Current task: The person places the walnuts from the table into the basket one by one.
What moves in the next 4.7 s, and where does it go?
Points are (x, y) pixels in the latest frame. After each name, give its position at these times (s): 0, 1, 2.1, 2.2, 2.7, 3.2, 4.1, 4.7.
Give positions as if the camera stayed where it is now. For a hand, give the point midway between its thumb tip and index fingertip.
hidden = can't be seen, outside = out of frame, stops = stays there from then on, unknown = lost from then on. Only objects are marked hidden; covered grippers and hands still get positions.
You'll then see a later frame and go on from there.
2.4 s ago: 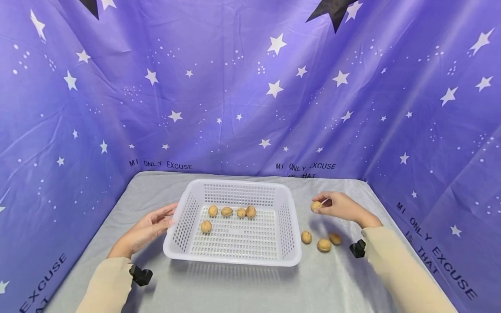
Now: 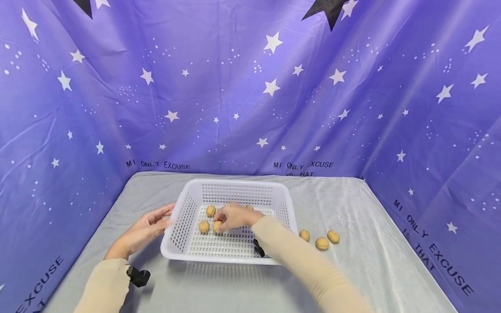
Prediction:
walnut: (305, 236) (305, 236) (305, 236) (305, 236) (305, 236) (304, 235) (310, 206) (288, 195)
right hand: (218, 230) (227, 213) (290, 199) (294, 200) (305, 227) (306, 237) (313, 208) (290, 196)

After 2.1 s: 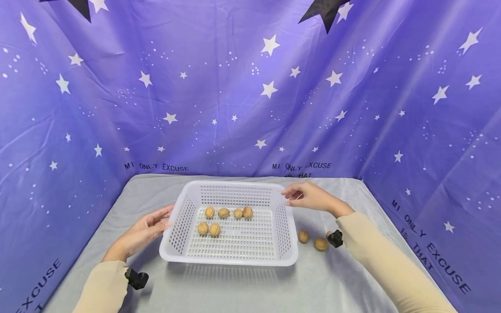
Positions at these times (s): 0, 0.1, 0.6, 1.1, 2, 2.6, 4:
walnut: (303, 237) (303, 237) (303, 237) (303, 236) (308, 207) (286, 196) (230, 228)
right hand: (288, 200) (292, 201) (304, 228) (305, 238) (311, 209) (288, 197) (230, 231)

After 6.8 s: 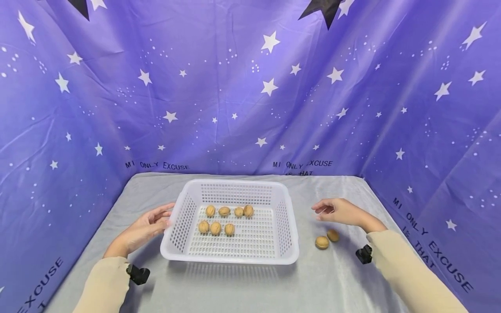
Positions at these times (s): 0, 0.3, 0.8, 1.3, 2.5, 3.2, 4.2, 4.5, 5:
walnut: (333, 236) (333, 236) (332, 235) (331, 226) (271, 199) (246, 216) (242, 229) stops
right hand: (320, 214) (329, 223) (334, 235) (332, 225) (272, 200) (247, 219) (242, 229) (243, 225) (254, 208)

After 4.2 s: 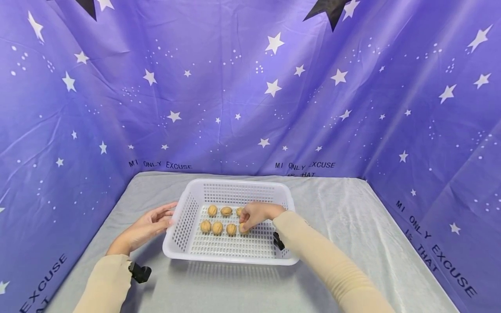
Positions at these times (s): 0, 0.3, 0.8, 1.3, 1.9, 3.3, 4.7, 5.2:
walnut: (324, 244) (324, 244) (324, 244) (324, 244) (324, 244) (321, 232) (258, 209) (254, 219)
right hand: (244, 229) (244, 225) (256, 209) (287, 202) (318, 217) (323, 231) (259, 209) (255, 220)

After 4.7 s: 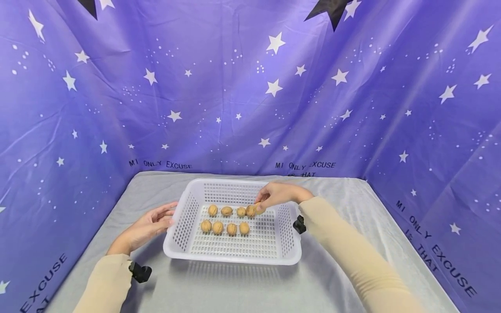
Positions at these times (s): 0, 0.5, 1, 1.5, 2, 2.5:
walnut: (258, 209) (254, 219) (256, 229) (257, 230) stops
right hand: (260, 209) (256, 220) (257, 230) (258, 228) (261, 213) (272, 205)

